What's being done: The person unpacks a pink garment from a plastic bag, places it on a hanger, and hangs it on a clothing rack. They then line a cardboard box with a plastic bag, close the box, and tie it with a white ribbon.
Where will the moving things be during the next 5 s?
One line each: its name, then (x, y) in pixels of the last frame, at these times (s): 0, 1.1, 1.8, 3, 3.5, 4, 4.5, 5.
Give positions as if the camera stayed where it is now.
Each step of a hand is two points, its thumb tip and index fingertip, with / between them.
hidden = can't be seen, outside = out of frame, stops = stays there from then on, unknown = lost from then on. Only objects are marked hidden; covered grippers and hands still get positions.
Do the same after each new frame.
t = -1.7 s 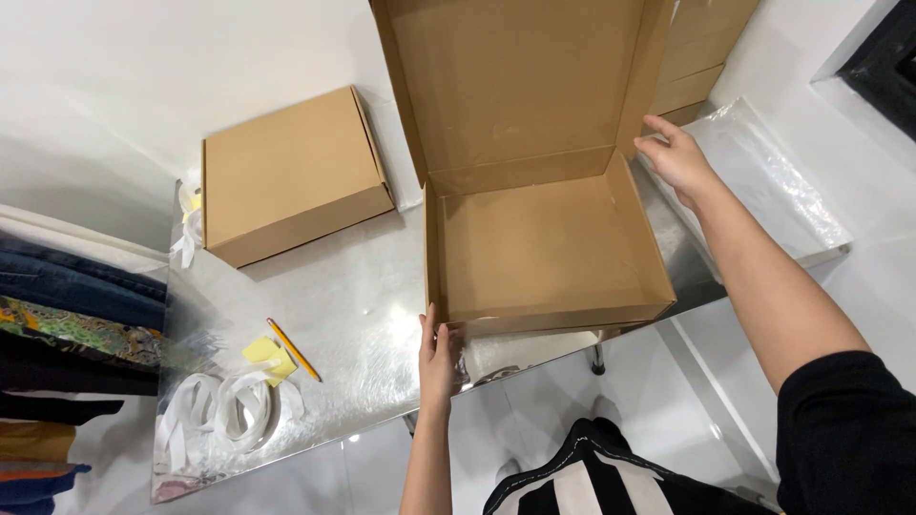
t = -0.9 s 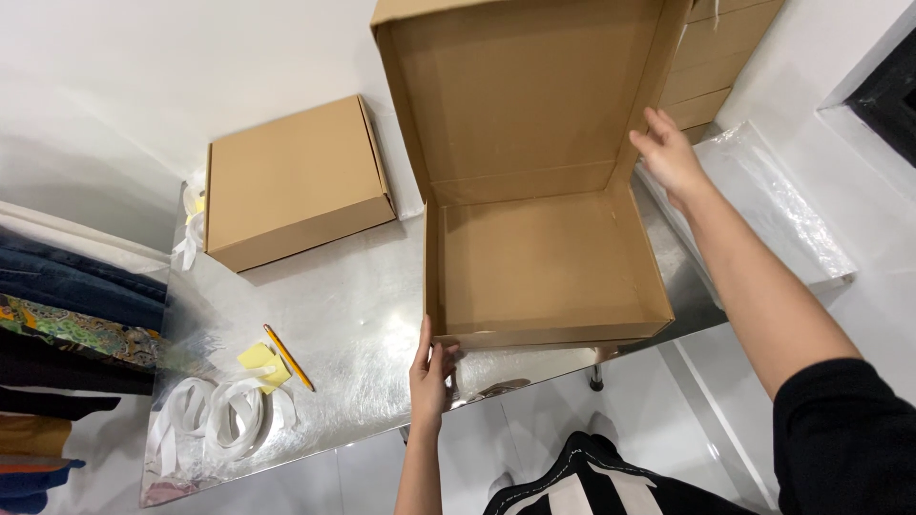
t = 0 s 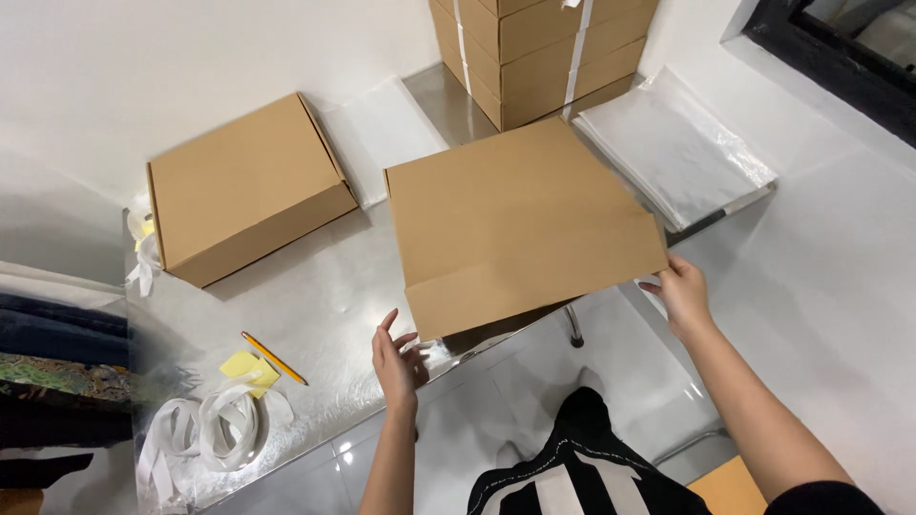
brown cardboard mailer box: (522, 226) (502, 235) (514, 216) (505, 159) (503, 176) (508, 183) (527, 227) (522, 301)
left hand: (378, 327)/(394, 313) (422, 305)/(408, 307) (328, 264)/(351, 253) (359, 167)/(327, 160) (338, 173)/(327, 162) (319, 211)/(358, 192) (319, 252)/(360, 227) (363, 290)/(393, 281)
right hand: (650, 257)/(645, 252) (597, 244)/(622, 253) (716, 186)/(678, 192) (635, 130)/(681, 92) (635, 135)/(685, 73) (711, 133)/(685, 137) (702, 200)/(664, 184) (688, 243)/(657, 235)

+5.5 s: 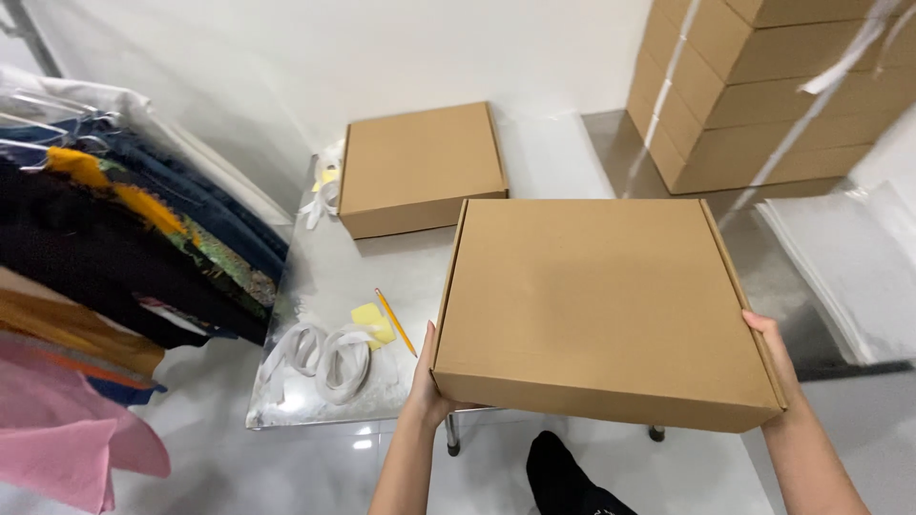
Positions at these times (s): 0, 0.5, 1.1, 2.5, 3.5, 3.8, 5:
brown cardboard mailer box: (598, 308) (473, 221) (428, 173) (405, 146) stops
brown cardboard mailer box: hidden hidden hidden outside outside outside (698, 164)
left hand: (427, 324)/(466, 334) (325, 279)/(353, 273) (343, 182)/(341, 219) (673, 135)/(675, 144) outside/(767, 12) outside (540, 206)/(545, 208)
right hand: (742, 304)/(712, 304) (560, 182)/(548, 196) (531, 167)/(528, 172) (897, 168)/(854, 158) outside outside (844, 249)/(808, 230)

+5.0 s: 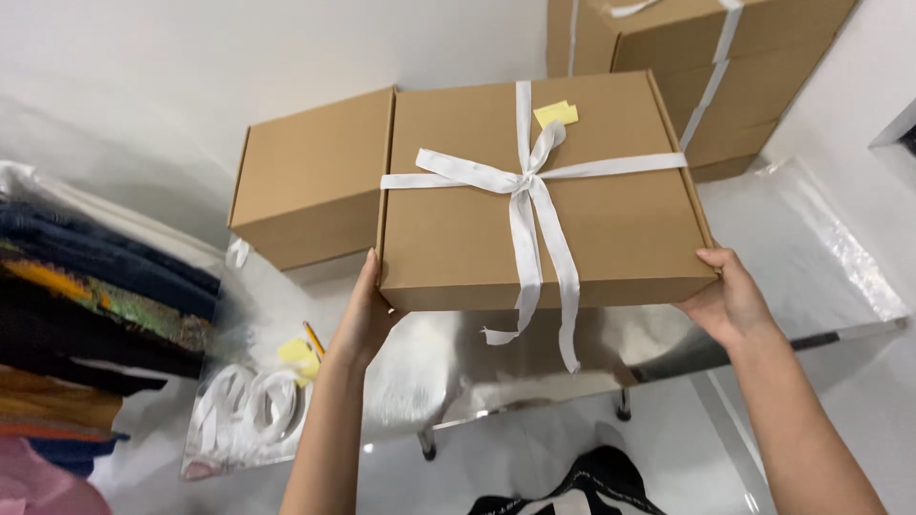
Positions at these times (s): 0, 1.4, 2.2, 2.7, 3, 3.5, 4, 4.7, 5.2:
brown cardboard mailer box: (535, 189) (507, 325) stops
yellow sticky note: (555, 114) (503, 280) (501, 276) (498, 276) (498, 273) (514, 254) (395, 377) (303, 421) (297, 352)
left hand: (377, 251)/(402, 243) (361, 397)/(367, 380) (390, 399)/(382, 375) (377, 379)/(385, 365) (389, 387)/(392, 369) (394, 412)/(394, 387) (390, 394)/(392, 381) (303, 428)/(301, 417) (320, 394)/(303, 384)
right hand: (698, 253)/(673, 232) (519, 280)/(526, 269) (523, 285)/(516, 275) (521, 282)/(510, 271) (517, 276)/(512, 272) (529, 259)/(528, 255) (411, 384)/(411, 375) (317, 413)/(321, 404) (311, 351)/(317, 345)

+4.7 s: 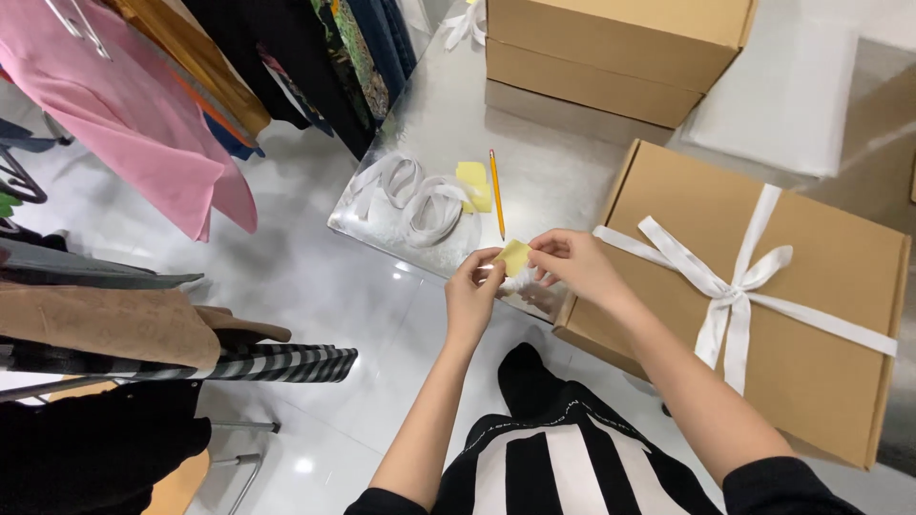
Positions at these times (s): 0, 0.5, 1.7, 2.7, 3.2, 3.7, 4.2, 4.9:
yellow sticky note: (512, 257) (517, 190) (502, 157) (483, 151) (468, 157) stops
yellow pencil: (497, 195) (497, 195) (497, 195) (497, 195) (497, 204) (547, 201) stops
coiled white ribbon: (434, 210) (434, 210) (433, 229) (444, 225) (436, 218) stops
left hand: (503, 263)/(503, 250) (503, 235)/(489, 215) (456, 193)/(452, 175) (460, 188)/(453, 183) (491, 218)/(492, 222) (645, 270)/(649, 264) (697, 324)/(679, 322) (532, 250)/(533, 260)
right hand: (527, 259)/(528, 251) (528, 190)/(531, 187) (516, 153)/(517, 157) (495, 148)/(495, 152) (491, 156)/(492, 151) (717, 234)/(711, 224) (727, 332)/(737, 338) (874, 381)/(871, 378)

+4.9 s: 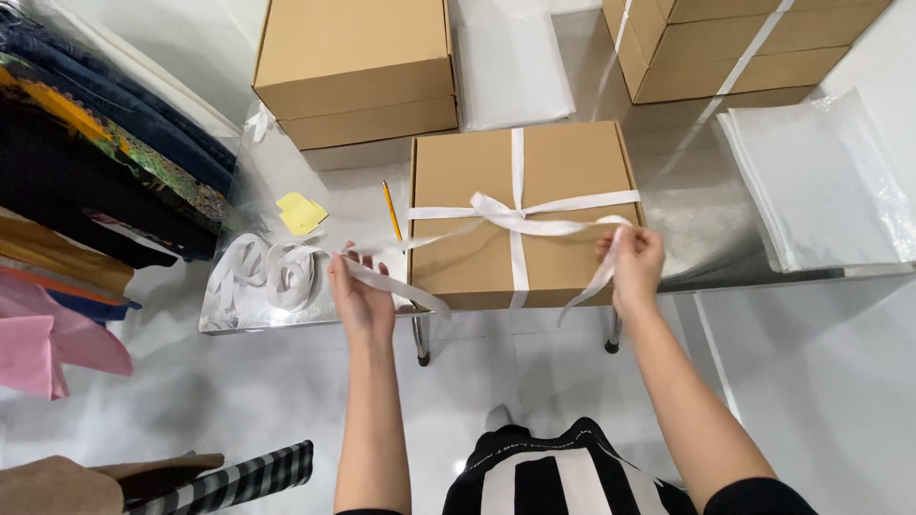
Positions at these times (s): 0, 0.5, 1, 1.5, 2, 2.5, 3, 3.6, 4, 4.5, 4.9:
long white ribbon: (512, 219) (550, 211) (573, 200) (580, 201) (591, 200) (561, 198) (558, 195) (553, 176) (581, 144) (543, 92) (512, 38)
left hand: (337, 253)/(345, 261) (467, 289)/(463, 277) (531, 301)/(520, 314) (555, 289)/(555, 291) (613, 295)/(610, 287) (536, 303)/(542, 299) (521, 268)/(530, 266) (539, 155)/(522, 152) (559, 140)/(563, 149) (533, 118)/(535, 124) (466, 138)/(468, 144)
right hand: (625, 229)/(627, 229) (821, 311)/(839, 302) (566, 265)/(579, 253) (571, 309)/(582, 290) (608, 403)/(611, 388) (720, 419)/(723, 413) (639, 282)/(632, 275) (608, 190)/(600, 185) (577, 117)/(574, 110) (581, 36)/(550, 44) outside

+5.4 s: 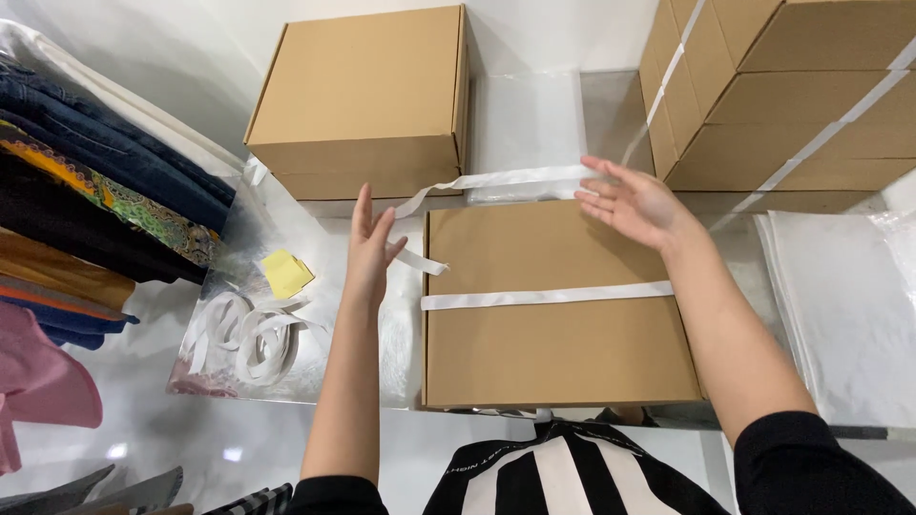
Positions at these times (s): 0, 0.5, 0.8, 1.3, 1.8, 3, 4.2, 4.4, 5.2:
brown cardboard mailer box: (555, 303) (553, 305) (556, 317) (601, 332) (617, 352) (655, 427) (744, 296) (765, 294) (730, 275)
long white ribbon: (494, 180) (548, 373) (548, 373) (548, 373) (613, 426) (445, 346) (495, 326) (542, 316) (556, 287)
left hand: (395, 211)/(370, 189) (452, 335)/(430, 321) (443, 374)/(427, 353) (516, 409)/(475, 367) (585, 378)/(571, 351) (436, 244)/(441, 258) (509, 301)/(509, 304) (554, 305)/(550, 306) (554, 242)/(556, 248)
right hand: (607, 163)/(586, 153) (682, 340)/(696, 322) (686, 387)/(701, 390) (651, 415)/(643, 412) (740, 433)/(719, 421) (802, 467)/(762, 448) (810, 375)/(801, 373) (844, 374)/(829, 368) (770, 348)/(751, 363)

